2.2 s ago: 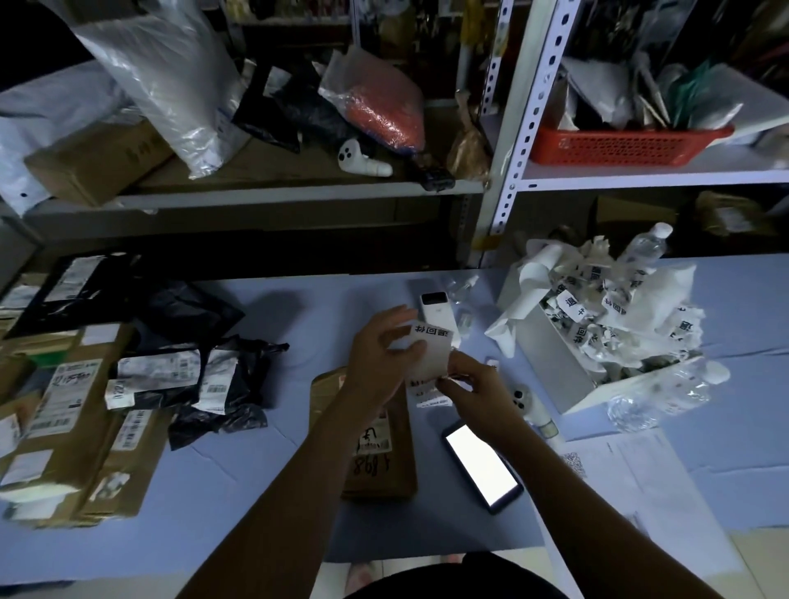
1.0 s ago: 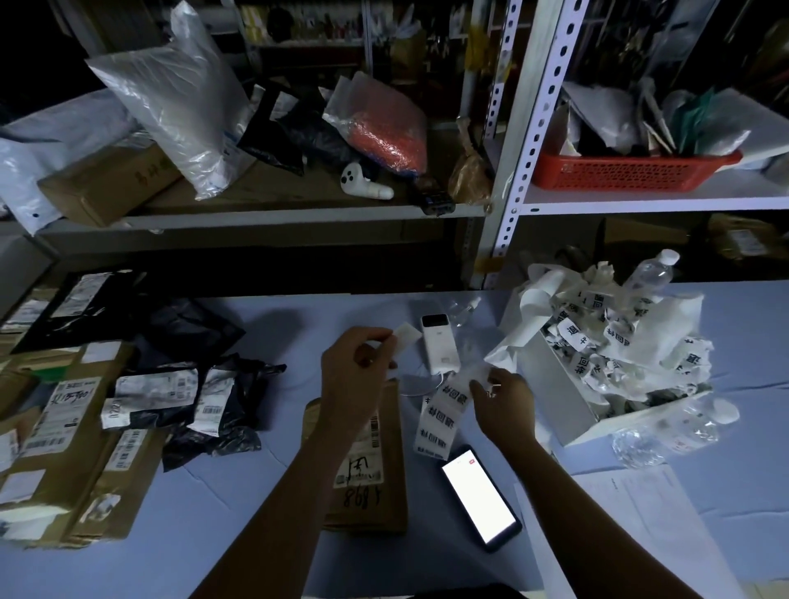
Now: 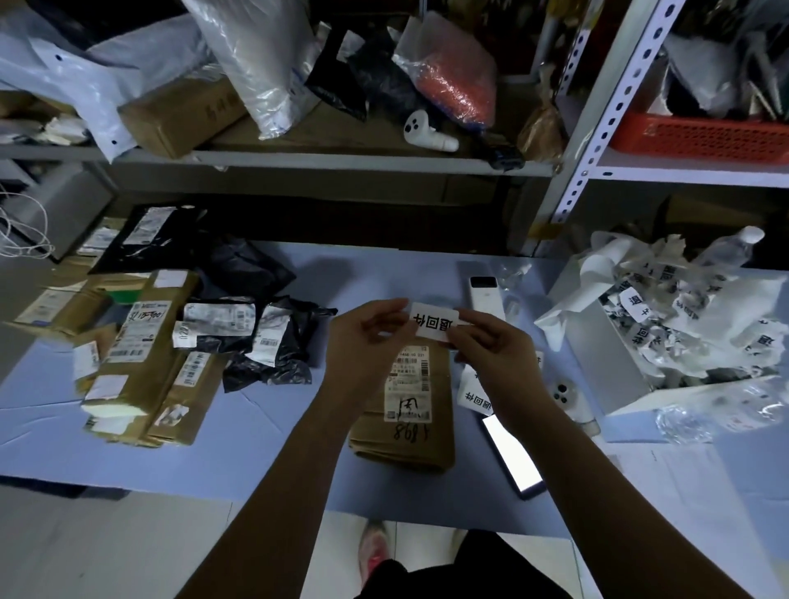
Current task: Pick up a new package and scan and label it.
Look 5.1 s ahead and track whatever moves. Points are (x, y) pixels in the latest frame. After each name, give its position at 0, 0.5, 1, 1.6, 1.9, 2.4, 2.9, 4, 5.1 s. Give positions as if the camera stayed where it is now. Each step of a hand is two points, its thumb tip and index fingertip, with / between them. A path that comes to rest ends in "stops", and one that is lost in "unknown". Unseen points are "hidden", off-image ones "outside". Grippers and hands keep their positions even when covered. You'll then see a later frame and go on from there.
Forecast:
wide brown cardboard package: (406, 405) (406, 405) (406, 405) (406, 405) (406, 405) (400, 395) (348, 428) outside (19, 395)
white return sticker: (433, 322) (415, 350) (432, 339) (410, 426) (408, 427) (406, 425) (357, 467) outside outside
left hand: (411, 326)/(404, 303) (420, 347)/(441, 302) (425, 352)/(415, 321) (399, 409)/(403, 412) (400, 419)/(402, 414) (386, 423)/(377, 387) (324, 469)/(307, 439) outside outside/(2, 391)
right hand: (453, 333)/(454, 316) (424, 358)/(427, 323) (453, 346)/(463, 328) (428, 419)/(416, 412) (422, 425)/(416, 421) (434, 414)/(432, 407) (389, 451)/(381, 443) outside (2, 416)/(16, 403)

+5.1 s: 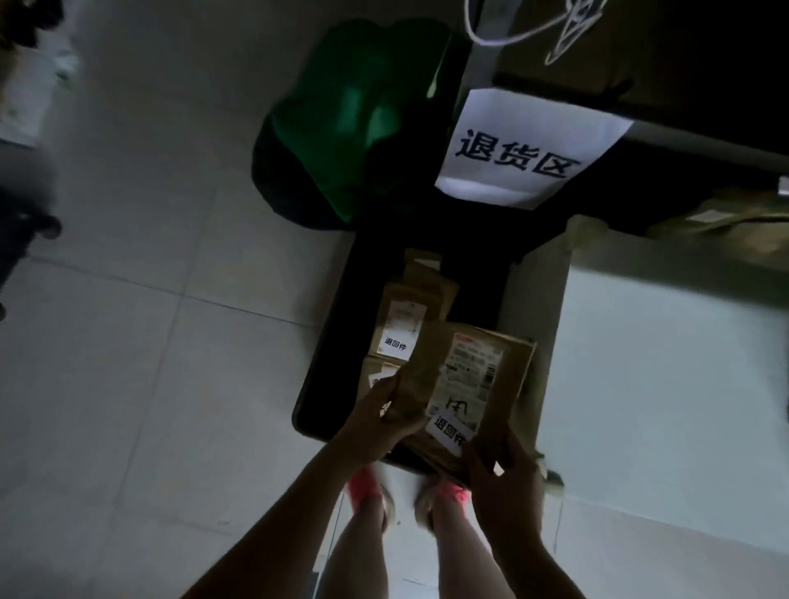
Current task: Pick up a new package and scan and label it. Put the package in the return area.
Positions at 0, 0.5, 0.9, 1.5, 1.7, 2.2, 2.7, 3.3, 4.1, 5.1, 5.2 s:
wide brown cardboard package: (461, 395) (454, 360) (465, 337) (467, 347) (458, 357) (458, 357) (458, 357) (458, 357) hidden hidden hidden
white return sticker: (450, 431) (443, 390) (454, 369) (461, 382) hidden hidden hidden hidden hidden hidden hidden
small brown parcel with return sticker: (403, 324) (403, 324) (392, 300) (384, 308) (366, 311) (366, 311) (366, 311) (366, 311) hidden hidden hidden
left hand: (424, 418)/(425, 381) (428, 375)/(422, 341) (430, 349)/(428, 317) (444, 366)/(426, 328) (443, 333)/(435, 291) unknown
right hand: (467, 447)/(480, 423) (459, 403)/(468, 390) (461, 368)/(486, 360) (450, 373)/(498, 361) (470, 359)/(501, 330) unknown

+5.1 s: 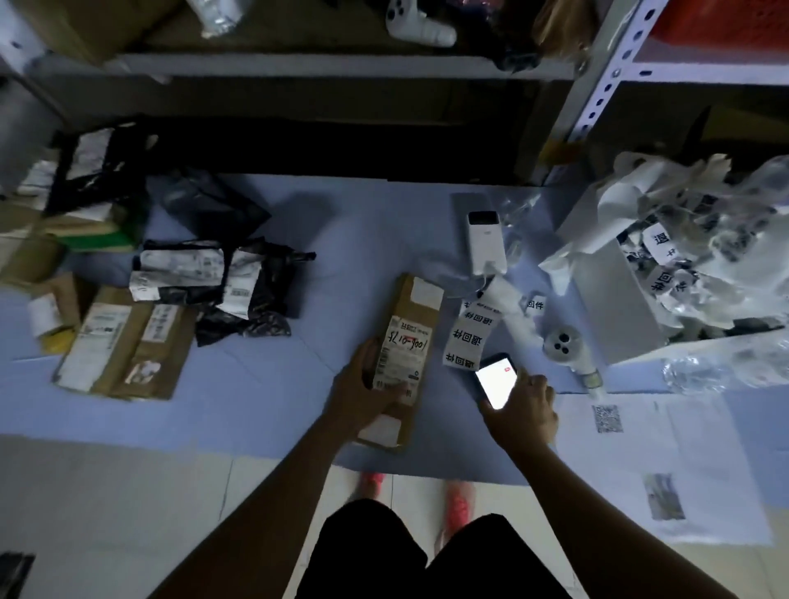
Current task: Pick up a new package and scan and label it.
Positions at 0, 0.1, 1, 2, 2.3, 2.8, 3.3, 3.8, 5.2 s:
long narrow cardboard box: (402, 361) (400, 368) (334, 361) (327, 354) (357, 357) (387, 346) stops
black handheld scanner with lit screen: (502, 389) (502, 389) (443, 388) (455, 415) (488, 425) (516, 417) stops
strip of white return labels: (471, 331) (471, 331) (471, 331) (471, 331) (471, 331) (471, 331) (471, 335) (452, 325) (449, 369)
white return sticker: hidden hidden hidden hidden hidden hidden hidden (449, 322) (406, 316)
left hand: (407, 386)/(379, 339) (404, 394)/(377, 346) (333, 392)/(304, 348) (328, 388)/(302, 346) (357, 384)/(340, 354) (377, 374)/(373, 352) (404, 350)/(404, 334) (433, 319)/(437, 286) (393, 313)/(389, 269)
right hand: (478, 397)/(518, 376) (478, 397)/(519, 373) (414, 391)/(440, 343) (435, 429)/(445, 361) (458, 424)/(489, 374) (486, 413)/(520, 379) (482, 318)/(491, 316) (462, 340)/(455, 330) (442, 307)/(437, 293)

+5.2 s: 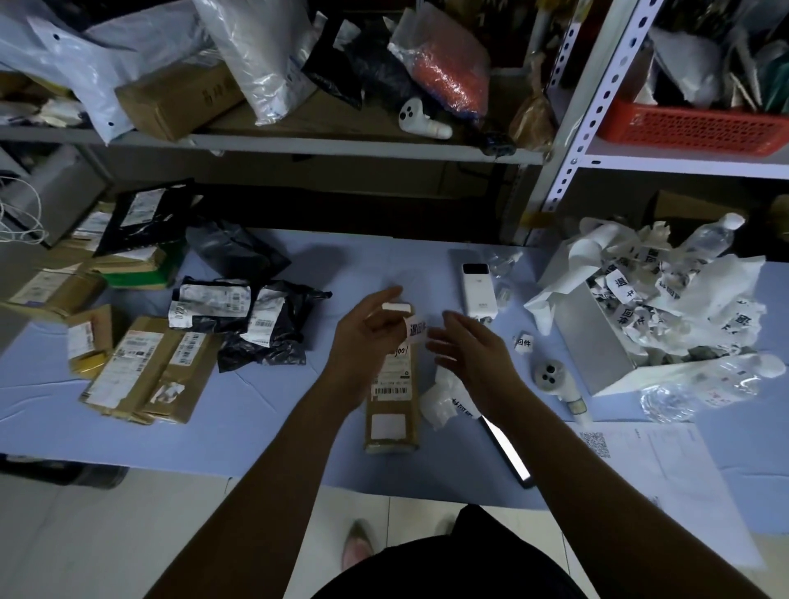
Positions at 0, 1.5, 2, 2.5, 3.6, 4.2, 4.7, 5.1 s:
long narrow cardboard box: (392, 377) (392, 377) (389, 370) (366, 365) outside outside outside (45, 385)
white return sticker: (417, 329) (394, 402) (389, 402) (364, 409) outside outside outside (22, 411)
left hand: (405, 327)/(404, 290) (381, 394)/(382, 384) (376, 395)/(360, 388) (346, 407)/(347, 392) outside outside outside (15, 411)/(21, 397)
right hand: (445, 323)/(441, 315) (412, 405)/(416, 398) (408, 402)/(416, 395) (373, 422)/(373, 392) outside outside outside (16, 416)/(40, 407)

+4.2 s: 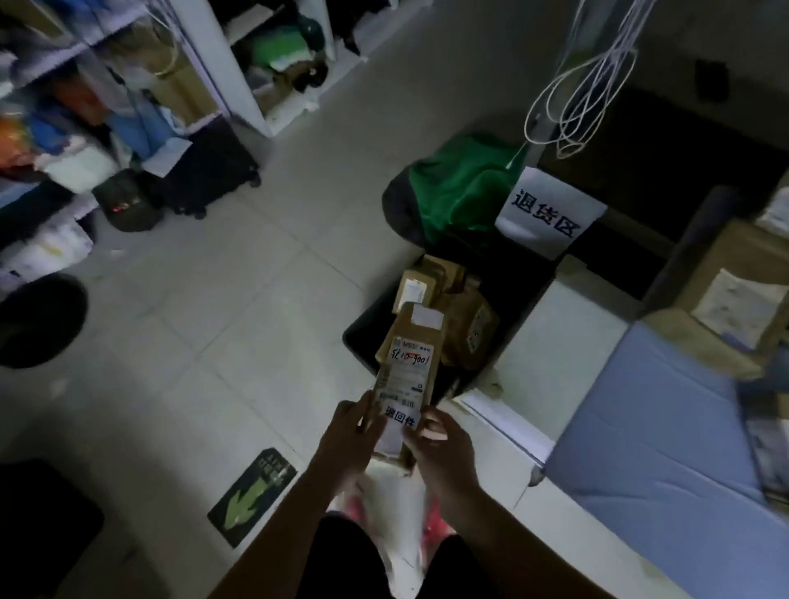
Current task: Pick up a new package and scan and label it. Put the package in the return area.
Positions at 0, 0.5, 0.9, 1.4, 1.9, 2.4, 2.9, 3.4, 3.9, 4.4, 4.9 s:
long narrow cardboard box: (406, 383) (417, 290) (429, 301) (425, 309) (425, 309) (425, 309) (425, 309) (425, 309) hidden hidden hidden
white return sticker: (398, 415) (404, 310) (410, 321) (411, 322) (411, 322) (411, 322) (411, 322) hidden hidden hidden hidden
left hand: (381, 415)/(377, 393) (396, 312)/(402, 298) (408, 321)/(408, 303) (430, 257)/(445, 236) (655, 264)/(694, 235) outside outside outside outside outside outside
right hand: (401, 430)/(418, 412) (400, 316)/(418, 311) (405, 324)/(422, 324) (455, 292)/(467, 279) (730, 345)/(760, 304) outside outside outside outside outside outside

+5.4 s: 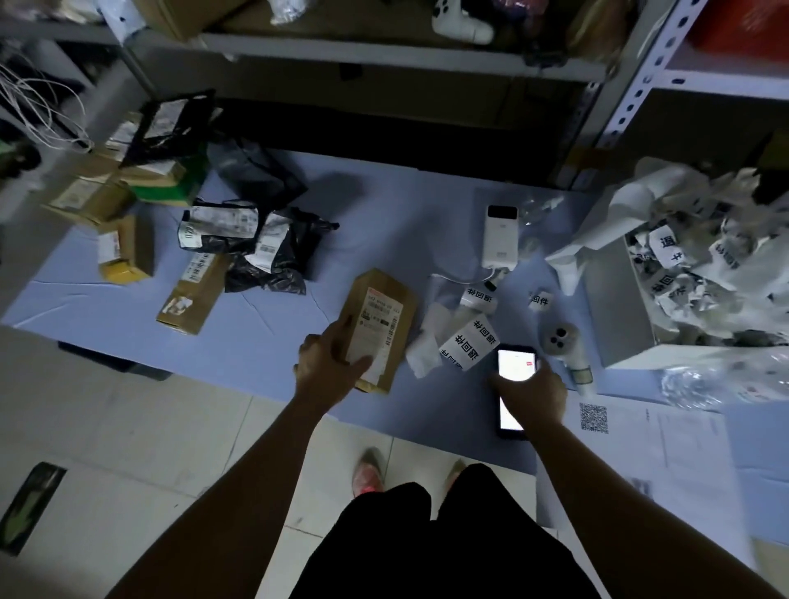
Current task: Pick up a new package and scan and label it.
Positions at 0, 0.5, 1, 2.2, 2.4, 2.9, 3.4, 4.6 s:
small rectangular cardboard box: (375, 330) (350, 319) (350, 320) (373, 312) stops
black handheld scanner with lit screen: (517, 389) (456, 369) (475, 375) (510, 397) (504, 389) (519, 405) stops
strip of white return labels: (454, 338) (454, 338) (454, 338) (469, 336) (474, 335) (451, 295) (445, 301) (422, 343)
white return sticker: hidden hidden hidden hidden hidden (455, 317) (447, 307) (382, 285)
left hand: (370, 360)/(343, 317) (347, 347)/(324, 302) (348, 349)/(324, 304) (458, 325)/(449, 301) (484, 334)/(476, 288) (452, 316)/(458, 269) (439, 311)/(441, 307) (366, 283)/(373, 247)
right hand: (488, 374)/(523, 367) (427, 388)/(443, 330) (440, 393)/(467, 327) (486, 385)/(527, 373) (490, 361)/(498, 354) (461, 328)/(461, 320) (444, 320)/(457, 298) (399, 270)/(413, 252)

